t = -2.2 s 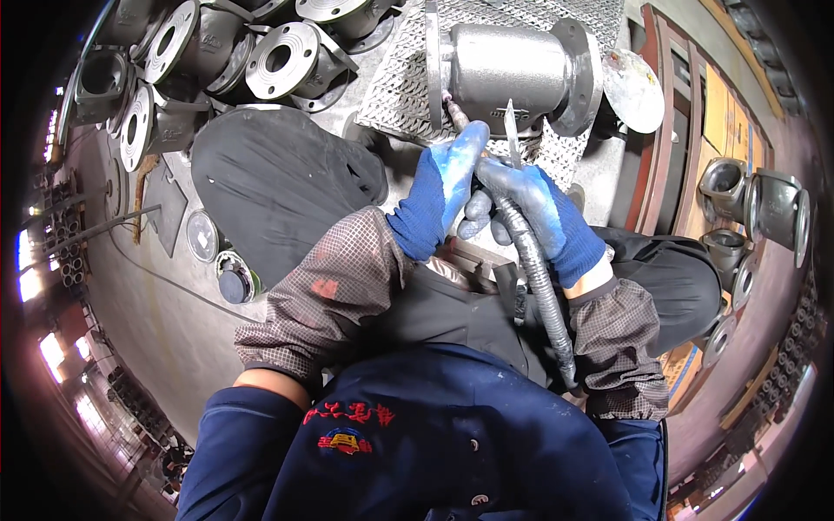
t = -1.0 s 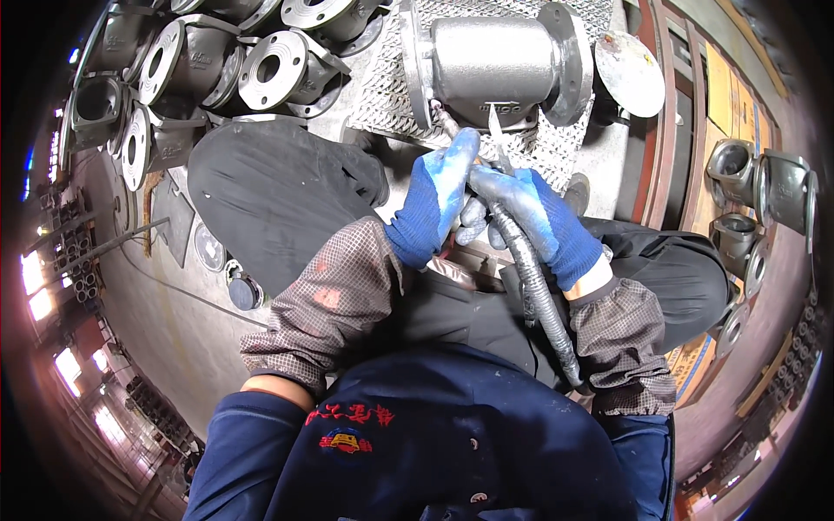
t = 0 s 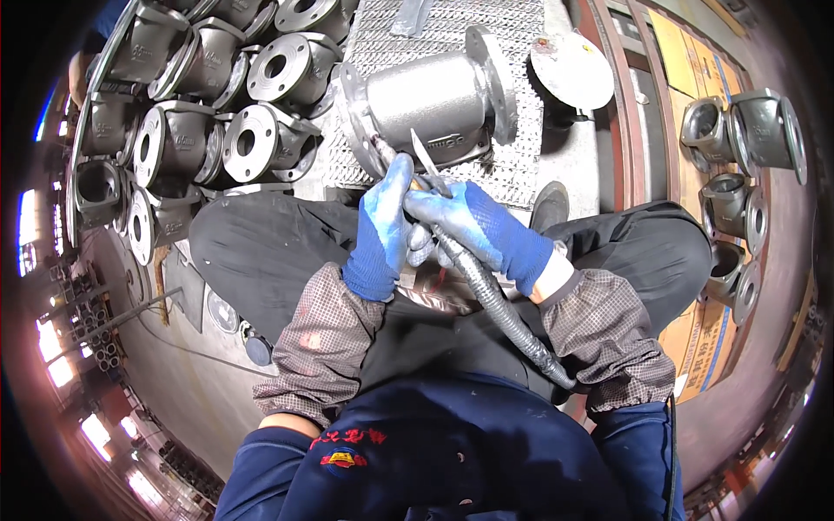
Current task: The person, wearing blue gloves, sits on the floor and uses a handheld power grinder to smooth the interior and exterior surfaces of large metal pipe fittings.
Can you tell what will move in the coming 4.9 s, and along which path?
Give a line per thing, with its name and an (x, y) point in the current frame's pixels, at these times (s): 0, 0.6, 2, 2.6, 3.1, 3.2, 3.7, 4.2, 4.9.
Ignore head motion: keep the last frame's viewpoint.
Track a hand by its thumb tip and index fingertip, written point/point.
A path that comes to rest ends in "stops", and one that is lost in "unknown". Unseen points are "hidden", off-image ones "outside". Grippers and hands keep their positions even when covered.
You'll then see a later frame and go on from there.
silver flanged cast pipe fitting: (425, 107) (425, 107) (429, 106) (406, 155) (385, 152) (385, 154) (393, 158) stops
die grinder with ribbed hose: (427, 215) (511, 200) (525, 115) (515, 136) (491, 127) (494, 130) (516, 256) (492, 254) (511, 237)
thin metal scraper blade: (435, 180) (531, 193) (547, 86) (527, 90) (499, 87) (505, 93) (537, 262) (503, 217) (535, 269)
left hand: (401, 168)/(425, 170) (510, 169)/(524, 180) (354, 119)/(351, 98) (332, 120)/(336, 83) (308, 124)/(303, 96) (311, 118)/(307, 90) (322, 133)/(322, 90) (319, 140)/(331, 97) (321, 142)/(328, 99)
right hand: (411, 203)/(405, 213) (504, 195)/(495, 205) (512, 88)/(508, 92) (496, 100)/(478, 108) (472, 94)/(461, 97) (478, 101)/(468, 109) (505, 230)/(494, 254) (478, 227)/(471, 243) (492, 214)/(491, 243)

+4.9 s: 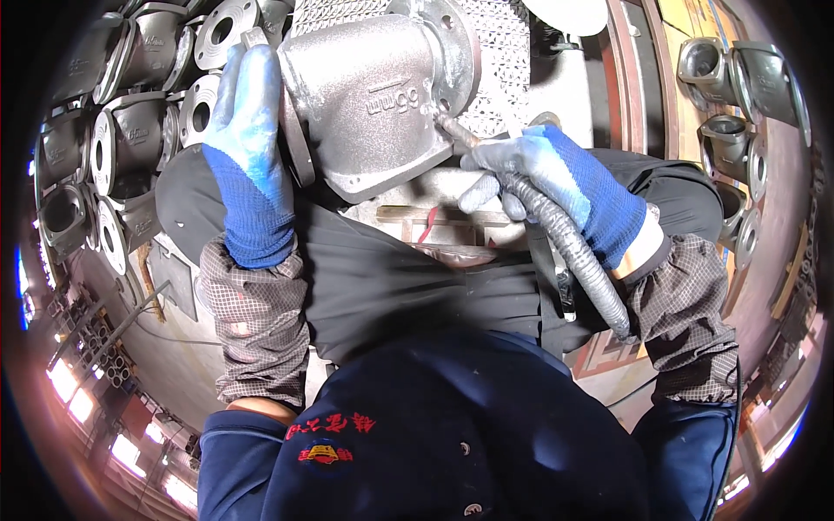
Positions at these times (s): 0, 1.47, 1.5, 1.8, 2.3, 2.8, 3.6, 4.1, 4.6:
silver flanged cast pipe fitting: (367, 100) (340, 99) (336, 99) (325, 102) (323, 106) (356, 99) (347, 99) (360, 99) (382, 82)
die grinder with ribbed hose: (511, 180) (420, 241) (423, 242) (461, 238) (474, 191) (510, 183) (491, 175) (527, 183) (294, 200)
thin metal scraper blade: (541, 215) (417, 207) (417, 208) (474, 199) (495, 160) (528, 149) (503, 131) (545, 144) (310, 130)
left hand: (273, 96)/(273, 44) (221, 82)/(251, 64) (223, 83)/(252, 66) (223, 88)/(238, 75) (208, 96)/(232, 75) (252, 125)/(256, 70) (253, 129)/(237, 82) (261, 121)/(255, 72) (182, 139)/(258, 59)
right hand: (486, 154)/(487, 187) (395, 246)/(395, 241) (398, 250)/(400, 246) (450, 235)/(436, 229) (469, 173)/(457, 176) (503, 159)/(477, 167) (472, 151)/(476, 171) (517, 163)/(503, 170) (278, 193)/(272, 208)

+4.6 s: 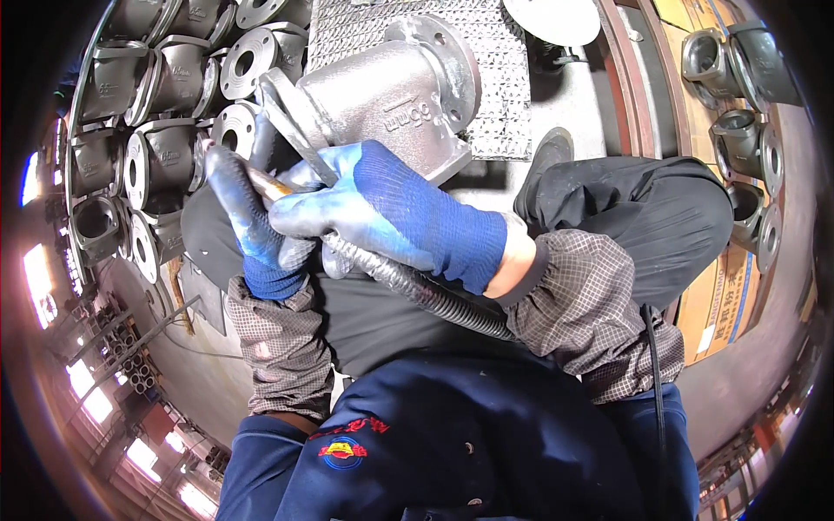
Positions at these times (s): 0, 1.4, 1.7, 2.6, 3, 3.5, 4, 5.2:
die grinder with ribbed hose: (306, 219) (535, 160) (541, 179) stops
thin metal scraper blade: (310, 156) (553, 102) (561, 98) (595, 85) (528, 156) (468, 185) (467, 192) (462, 181)
left hand: (206, 164)/(269, 95) (272, 155)/(245, 112) (258, 158)/(244, 114) (302, 147)/(293, 115) (307, 139)/(304, 108) (303, 135)/(313, 123) (308, 135)/(305, 121) (308, 133)/(262, 98)
right hand: (283, 210)/(281, 223) (557, 88)/(534, 90) (523, 99)/(530, 88) (605, 100)/(604, 103) (533, 168)/(538, 142) (474, 181)/(467, 139) (474, 179)/(461, 143) (474, 179)/(461, 136)

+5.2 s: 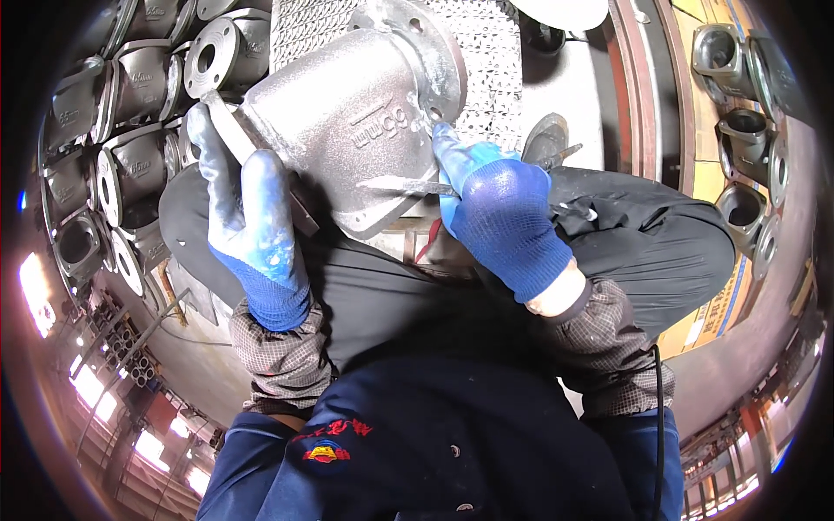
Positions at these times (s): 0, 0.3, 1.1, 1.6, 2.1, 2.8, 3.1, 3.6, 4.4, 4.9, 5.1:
silver flanged cast pipe fitting: (341, 124) (337, 124) (346, 117) (339, 125) (347, 117) (336, 124) (339, 124) (338, 126) (352, 94) (327, 88) (332, 83)
thin metal scraper blade: (443, 189) (430, 202) (436, 176) (443, 210) (438, 169) (451, 208) (445, 186) (549, 158) (581, 101) (608, 101) (576, 152)
left hand: (263, 160)/(208, 125) (259, 164)/(199, 125) (251, 148)/(239, 108) (255, 167)/(234, 146) (273, 148)/(253, 113) (254, 152)/(225, 109) (257, 149)/(213, 113) (253, 153)/(234, 108) (253, 60)/(249, 26) outside outside
right hand: (457, 186)/(442, 137) (449, 197)/(441, 149) (449, 167)/(447, 130) (448, 193)/(452, 172) (450, 152)/(451, 142) (445, 202)/(445, 179) (447, 184)/(444, 137) (550, 120)/(538, 86) (584, 58)/(565, 50) (637, 63)/(606, 56) (565, 112)/(552, 103)

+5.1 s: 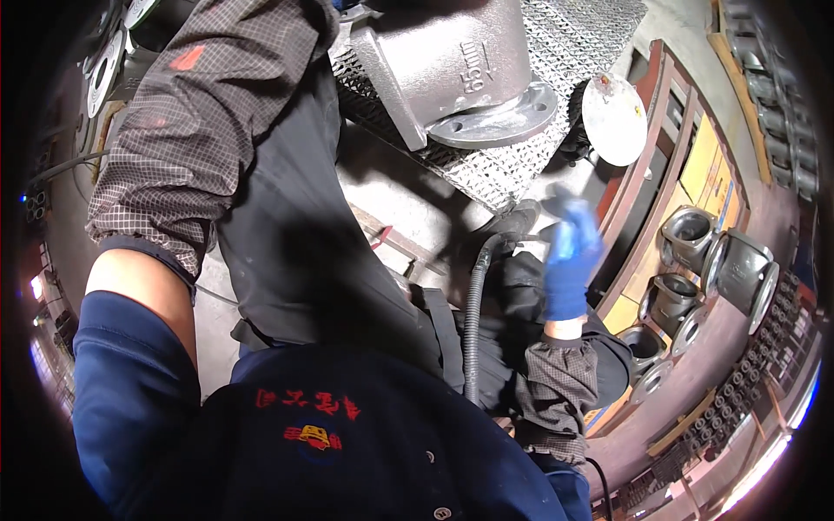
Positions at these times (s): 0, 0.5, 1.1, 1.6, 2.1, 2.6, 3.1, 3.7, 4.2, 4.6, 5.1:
silver flanged cast pipe fitting: (450, 68) (451, 64) (448, 67) (447, 70) (499, 62) (444, 73) (464, 82) (483, 81) (493, 84) stops
die grinder with ribbed hose: (502, 240) (511, 287) (711, 252) (495, 72) (454, 74) (456, 72) (712, 231) (594, 151) (595, 141) (590, 139) (596, 142)
thin metal scraper blade: (554, 238) (601, 271) (701, 356) (557, 81) (443, 139) (463, 109) (701, 268) (614, 162) (620, 152) stops
left hand: outside outside outside outside outside outside (516, 9)/outside outside outside outside outside
right hand: (566, 207)/(558, 196) (519, 253)/(526, 249) (660, 362)/(663, 249) (490, 86)/(493, 73) (495, 26)/(430, 61) (464, 88)/(514, 18) (726, 224)/(701, 175) (584, 130)/(569, 121) (585, 126)/(572, 123) (569, 113)/(557, 116) (584, 120)/(571, 123)

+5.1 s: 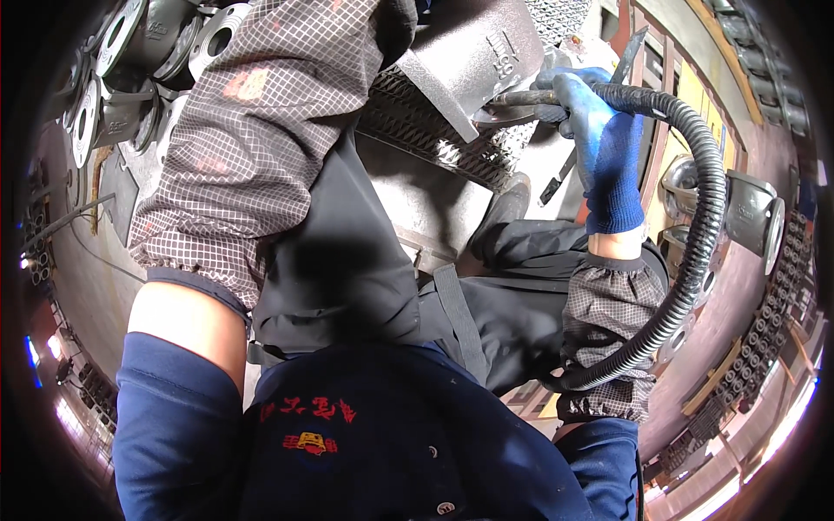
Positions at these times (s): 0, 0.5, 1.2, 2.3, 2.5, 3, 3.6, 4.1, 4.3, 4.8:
silver flanged cast pipe fitting: (469, 59) (474, 57) (472, 54) (467, 56) (473, 52) (468, 52) (469, 51) (463, 52) (468, 52) (455, 44)
die grinder with ribbed hose: (573, 96) (571, 97) (577, 104) (574, 72) (576, 69) (574, 68) (571, 67) (567, 66) (572, 69) (589, 78)
thin metal scraper blade: (603, 104) (601, 105) (616, 98) (590, 116) (597, 106) (595, 105) (591, 103) (589, 98) (594, 100) (631, 98)
right hand: (562, 80)/(549, 85) (557, 82)/(549, 79) (575, 96)/(565, 91) (572, 70)/(551, 64) (585, 67)/(562, 62) (582, 60)/(558, 57) (576, 62)/(557, 57) (562, 65)/(545, 58) (578, 61)/(557, 59) (618, 60)/(596, 65)

